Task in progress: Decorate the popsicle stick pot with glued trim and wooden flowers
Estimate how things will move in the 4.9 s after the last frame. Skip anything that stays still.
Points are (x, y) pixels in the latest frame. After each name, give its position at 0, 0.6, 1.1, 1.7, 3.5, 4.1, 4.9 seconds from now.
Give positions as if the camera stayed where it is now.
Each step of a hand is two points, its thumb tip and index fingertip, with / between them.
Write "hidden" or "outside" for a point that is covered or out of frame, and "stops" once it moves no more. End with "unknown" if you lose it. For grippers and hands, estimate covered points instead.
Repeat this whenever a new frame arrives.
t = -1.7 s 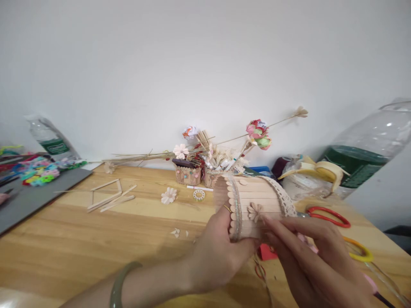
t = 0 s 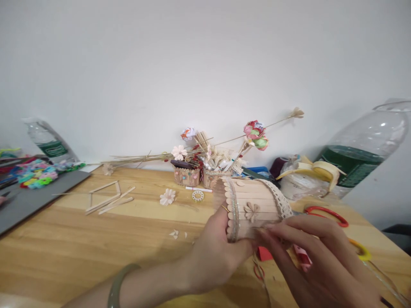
popsicle stick pot with lace trim: (252, 206) (252, 209) (254, 209) (250, 206) (251, 205) (251, 216) (217, 182)
left hand: (270, 240)/(265, 207) (273, 241)/(269, 207) (276, 245)/(268, 210) (253, 233)/(248, 197) (252, 235)/(250, 207) (242, 211)/(245, 199) (208, 171)/(209, 185)
right hand: (270, 227)/(269, 228) (271, 227)/(266, 225) (268, 233)/(268, 230) (327, 214)/(322, 221) (266, 240)/(246, 233) (292, 226)/(283, 225) (234, 233)/(239, 240)

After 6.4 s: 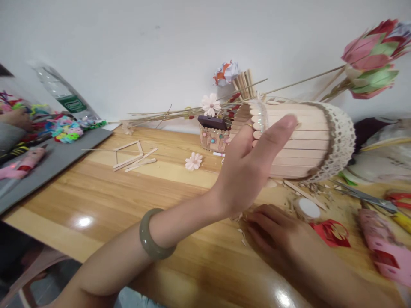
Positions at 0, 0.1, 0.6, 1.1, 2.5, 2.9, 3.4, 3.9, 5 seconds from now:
popsicle stick pot with lace trim: (294, 140) (295, 140) (294, 141) (295, 142) hidden (385, 185) (390, 184) (396, 186) (392, 188)
left hand: (287, 119)/(301, 147) (290, 117)/(312, 141) (290, 116)/(311, 141) (286, 116)/(303, 142) unknown
right hand: (251, 226)/(247, 227) (256, 223)/(252, 225) (260, 211)/(258, 213) (254, 223)/(248, 213) outside unknown

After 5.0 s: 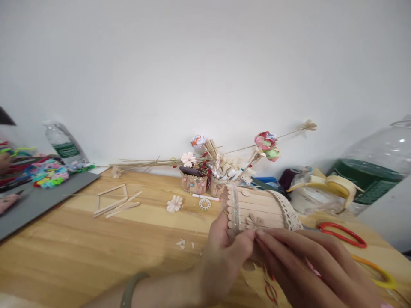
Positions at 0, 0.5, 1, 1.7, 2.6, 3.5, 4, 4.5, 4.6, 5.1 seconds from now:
popsicle stick pot with lace trim: (258, 216) (257, 217) (263, 228) (265, 227) (261, 231) (256, 221) (251, 212) (237, 198) stops
left hand: (255, 224)/(257, 209) (242, 219)/(252, 201) (260, 227)/(256, 210) (249, 221)/(262, 207) (224, 198)/(265, 204) (246, 210)/(269, 206) (266, 244)/(263, 197) (260, 246)/(256, 209) (263, 248)/(259, 212) (259, 234)/(254, 202)
right hand: (283, 251)/(263, 239) (277, 244)/(264, 242) (357, 222)/(354, 254) (320, 225)/(319, 250) (293, 255)/(278, 241) (300, 250)/(265, 239) (275, 236)/(269, 229) (268, 244)/(260, 224) (267, 245)/(260, 223) (263, 242)/(260, 239)

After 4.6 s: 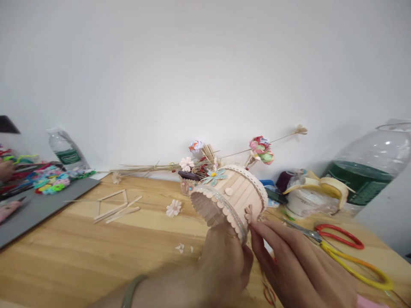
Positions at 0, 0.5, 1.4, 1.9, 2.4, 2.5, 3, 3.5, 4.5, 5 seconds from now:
popsicle stick pot with lace trim: (231, 200) (231, 199) (262, 229) (267, 236) (272, 248) (269, 248) (265, 243) (262, 243) (260, 229) (263, 227)
left hand: (256, 248)/(253, 214) (252, 234)/(248, 203) (247, 249)/(255, 213) (245, 254)/(263, 222) (246, 260)/(267, 232) (247, 259)/(271, 228) (246, 261)/(274, 233) (249, 260)/(276, 226) (242, 244)/(260, 222) (240, 243)/(255, 233)
right hand: (260, 244)/(252, 223) (256, 242)/(253, 239) (294, 223)/(302, 236) (299, 220)/(290, 226) (305, 232)/(295, 241) (288, 239)/(282, 240) (280, 237)/(273, 242) (292, 246)/(274, 243) unknown

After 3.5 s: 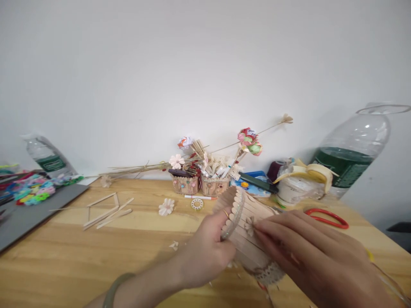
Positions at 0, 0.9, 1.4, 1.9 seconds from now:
popsicle stick pot with lace trim: (249, 233) (247, 219) (250, 217) (249, 222)
left hand: (237, 250)/(262, 215) (229, 236)/(247, 213) (228, 235)/(242, 224) (222, 235)/(234, 226)

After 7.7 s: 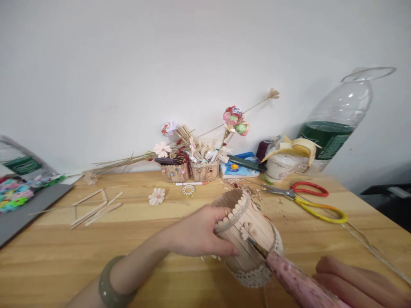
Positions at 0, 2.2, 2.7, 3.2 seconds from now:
popsicle stick pot with lace trim: (248, 237) (214, 190) stops
left hand: (240, 261)/(249, 239) (215, 196)/(214, 186) stops

